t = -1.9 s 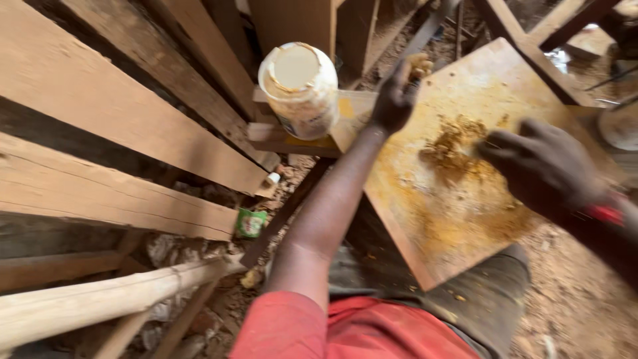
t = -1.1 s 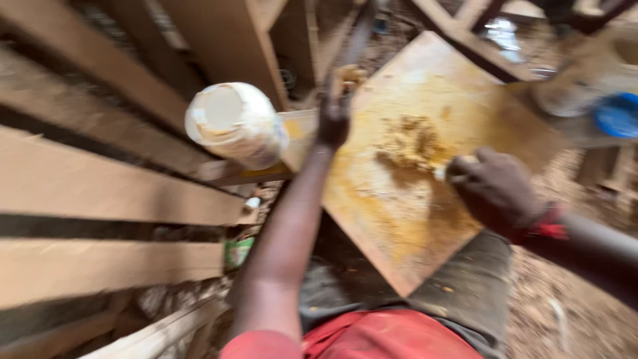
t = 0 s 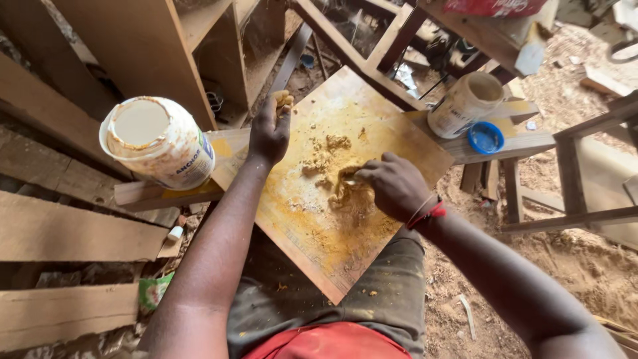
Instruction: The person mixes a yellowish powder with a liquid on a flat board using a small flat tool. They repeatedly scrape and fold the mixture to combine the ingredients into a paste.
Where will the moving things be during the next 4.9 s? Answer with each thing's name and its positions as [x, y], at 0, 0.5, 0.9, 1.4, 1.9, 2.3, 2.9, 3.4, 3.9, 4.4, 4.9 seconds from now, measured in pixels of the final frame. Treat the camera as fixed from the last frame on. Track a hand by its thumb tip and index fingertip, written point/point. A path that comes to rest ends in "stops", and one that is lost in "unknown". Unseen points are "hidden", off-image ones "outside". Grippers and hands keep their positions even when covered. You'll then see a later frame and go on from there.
small flat scraper: [349, 177] [352, 159] [351, 161] [341, 179] [356, 156] [355, 185] [368, 136] [349, 191] [362, 178] [314, 88] hidden
left hand: [288, 105]/[288, 94] [288, 106]/[286, 94] [288, 114]/[284, 100] [283, 110]/[286, 98] [285, 107]/[287, 96] [289, 105]/[289, 95] [288, 109]/[288, 97] [289, 110]/[289, 100] [283, 102]/[285, 93] [256, 99]/[260, 86] [240, 100]/[246, 84]
right hand: [378, 178]/[358, 179] [377, 158]/[356, 163] [350, 164]/[359, 167] [352, 201]/[346, 184] [374, 164]/[368, 164] [367, 191]/[363, 190] [388, 152]/[379, 143] [359, 209]/[353, 191] [385, 182]/[372, 184] [332, 93]/[324, 93] [318, 134]/[301, 148]

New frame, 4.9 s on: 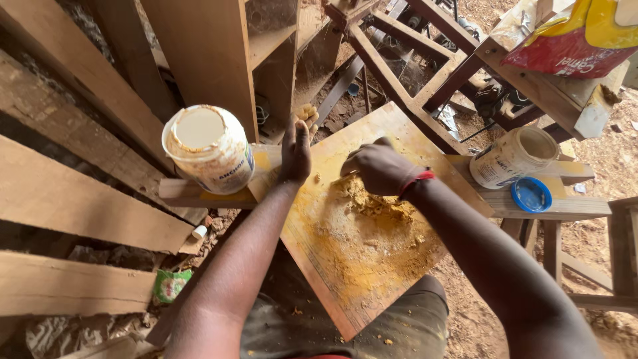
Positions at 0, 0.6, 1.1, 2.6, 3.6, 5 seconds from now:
small flat scraper: hidden hidden [396, 197] [437, 198] [395, 225] [412, 218]
lump of yellow paste: [371, 197] [374, 196] [381, 211] [387, 204] stops
left hand: [299, 121]/[305, 107] [298, 118]/[293, 109] [296, 119]/[308, 108] [318, 116]/[326, 110] [317, 118]/[326, 115] [327, 124]/[332, 120]
right hand: [364, 165]/[345, 175] [384, 199]/[357, 196] [420, 208]/[397, 197] [440, 208]/[437, 209] [402, 232]/[404, 241] [415, 217]/[409, 218]

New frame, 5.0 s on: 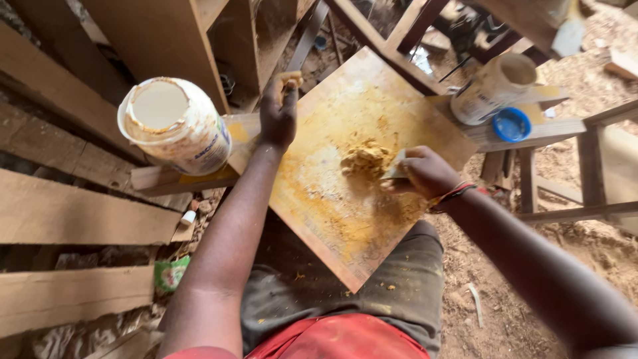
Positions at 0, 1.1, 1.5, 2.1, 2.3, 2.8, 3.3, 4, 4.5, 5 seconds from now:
small flat scraper: [396, 168] [365, 154] [368, 166] [367, 167] [367, 168] [367, 169] [369, 169] [372, 170] [376, 184] [373, 161]
lump of yellow paste: [367, 160] [353, 157] [351, 151] [349, 157] [352, 140] [362, 153] [365, 166] [365, 165] [378, 163] [365, 165]
left hand: [294, 83]/[299, 78] [290, 83]/[296, 80] [277, 86]/[284, 81] [290, 90]/[295, 83] [288, 88]/[292, 81] [292, 90]/[297, 83] [295, 88]/[299, 81] [291, 92]/[295, 86] [301, 94]/[302, 86] [311, 99]/[303, 80]
right hand: [399, 165]/[393, 168] [377, 167]/[355, 151] [389, 180]/[381, 162] [371, 176]/[365, 170] [344, 182]/[333, 176] [382, 186]/[370, 178] [366, 161]/[359, 156] [397, 180]/[378, 173] [389, 202]/[375, 178] [398, 152]/[380, 147]

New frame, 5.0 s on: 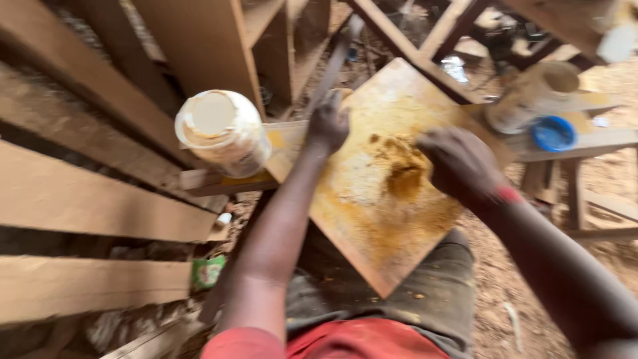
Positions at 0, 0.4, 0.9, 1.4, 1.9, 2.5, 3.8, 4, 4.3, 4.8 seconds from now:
small flat scraper: [411, 167] [408, 151] [410, 159] [411, 167] [382, 147] [389, 160] [404, 172] [415, 189] [425, 163] [381, 129]
lump of yellow paste: [404, 172] [406, 172] [408, 179] [395, 162] [380, 143] [379, 158] [400, 163] [401, 173] [397, 163] [392, 162]
left hand: [349, 106]/[341, 88] [351, 111]/[346, 92] [348, 114]/[347, 99] [354, 111]/[356, 90] [349, 106]/[346, 88] [342, 103]/[346, 92] [351, 104]/[347, 92] [348, 105]/[350, 94] [344, 99]/[349, 90] [338, 98]/[342, 91]
right hand: [438, 159]/[419, 153] [424, 148]/[407, 150] [427, 172]/[432, 177] [410, 156]/[405, 162] [416, 170]/[389, 152] [402, 160]/[397, 163] [427, 193]/[407, 175] [435, 200]/[412, 188] [444, 173]/[428, 169] [394, 134]/[381, 134]

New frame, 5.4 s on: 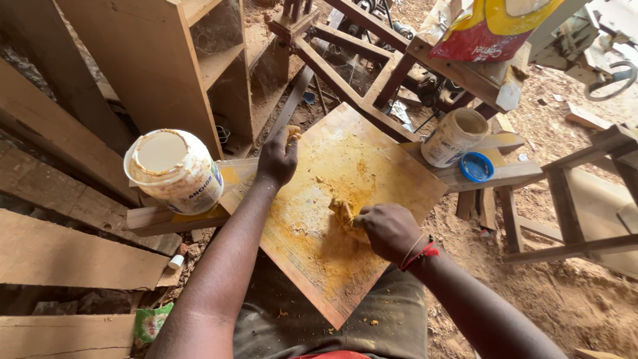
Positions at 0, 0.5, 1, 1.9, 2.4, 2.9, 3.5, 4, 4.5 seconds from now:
small flat scraper: [357, 220] [337, 173] [342, 187] [353, 215] [330, 177] [364, 225] [348, 222] [358, 200] [374, 212]
lump of yellow paste: [346, 211] [338, 198] [328, 217] [340, 188] [340, 196] [356, 204] [348, 212] [350, 209] [353, 207]
left hand: [292, 135]/[296, 128] [290, 136]/[294, 129] [288, 143]/[292, 135] [287, 141]/[293, 135] [287, 143]/[292, 135] [291, 148]/[298, 138] [293, 145]/[293, 138] [300, 146]/[300, 137] [300, 148]/[301, 132]
right hand: [370, 223]/[362, 228] [350, 174]/[341, 176] [333, 209]/[331, 210] [365, 223]/[358, 220] [336, 184]/[337, 183] [376, 233]/[369, 225] [360, 234]/[350, 225] [372, 206]/[361, 196] [397, 212]/[371, 217]

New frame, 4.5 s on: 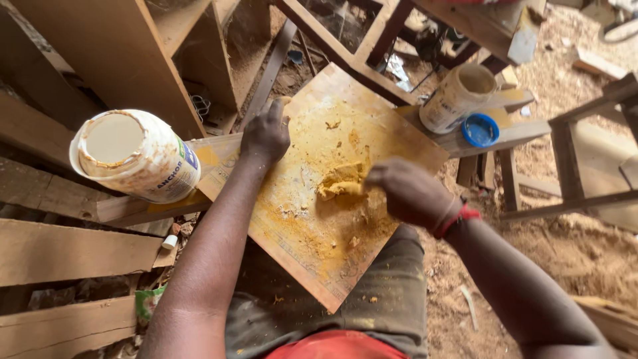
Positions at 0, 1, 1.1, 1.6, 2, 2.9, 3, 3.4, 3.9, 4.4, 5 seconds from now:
small flat scraper: [367, 184] [348, 192] [349, 197] [344, 173] [325, 180] [360, 183] [358, 191] [332, 250] [361, 140] [355, 169] [354, 174]
lump of yellow paste: [343, 182] [331, 197] [332, 196] [341, 194] [319, 190] [343, 180] [339, 178] [336, 179] [336, 179] [335, 182] [330, 170]
left hand: [285, 115]/[285, 96] [291, 115]/[275, 96] [291, 113]/[276, 96] [288, 113]/[274, 94] [288, 110]/[275, 93] [284, 112]/[272, 100] [279, 111]/[264, 95] [278, 107]/[267, 94] [285, 112]/[276, 97] [289, 111]/[279, 95] [289, 114]/[282, 97]
right hand: [391, 184]/[364, 190] [354, 189]/[344, 190] [364, 205]/[347, 205] [361, 177]/[343, 180] [346, 185]/[336, 187] [367, 204]/[361, 199] [368, 212]/[364, 208] [341, 248]/[341, 249] [372, 136]/[361, 143] [376, 176]/[364, 175] [361, 175]/[351, 169]

